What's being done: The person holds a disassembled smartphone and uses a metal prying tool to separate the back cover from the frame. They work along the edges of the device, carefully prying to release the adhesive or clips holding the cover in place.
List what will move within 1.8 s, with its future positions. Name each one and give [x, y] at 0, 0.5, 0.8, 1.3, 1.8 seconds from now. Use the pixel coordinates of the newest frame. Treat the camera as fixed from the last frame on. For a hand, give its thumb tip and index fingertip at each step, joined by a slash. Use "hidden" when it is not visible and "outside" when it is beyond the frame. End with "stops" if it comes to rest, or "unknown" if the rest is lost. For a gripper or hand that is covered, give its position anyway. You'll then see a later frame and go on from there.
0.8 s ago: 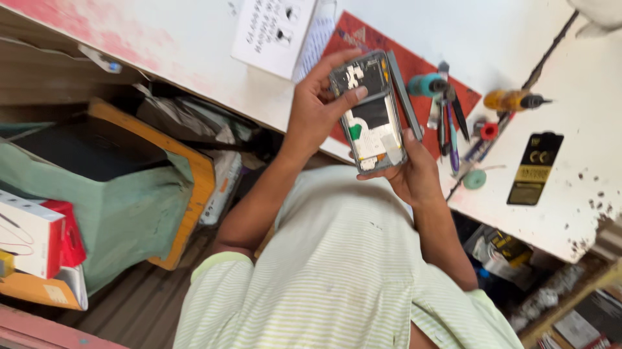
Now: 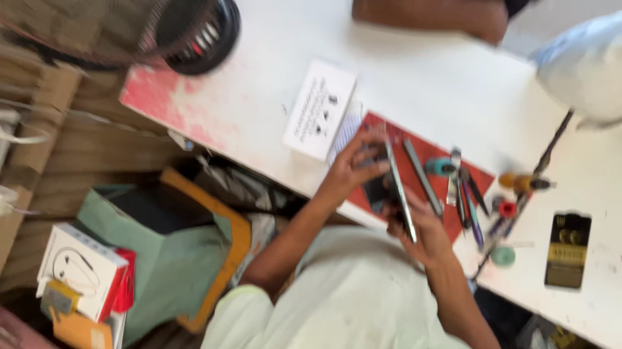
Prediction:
disassembled smartphone body: [400, 190] [399, 194] [399, 206] [373, 196] [377, 205]
left hand: [385, 168]/[383, 139] [392, 198]/[388, 182] [399, 210]/[396, 193] [372, 197]/[370, 185] [379, 205]/[375, 194]
right hand: [406, 205]/[389, 183] [399, 214]/[396, 202] [400, 214]/[398, 196] [438, 229]/[442, 218] [528, 283]/[535, 278]

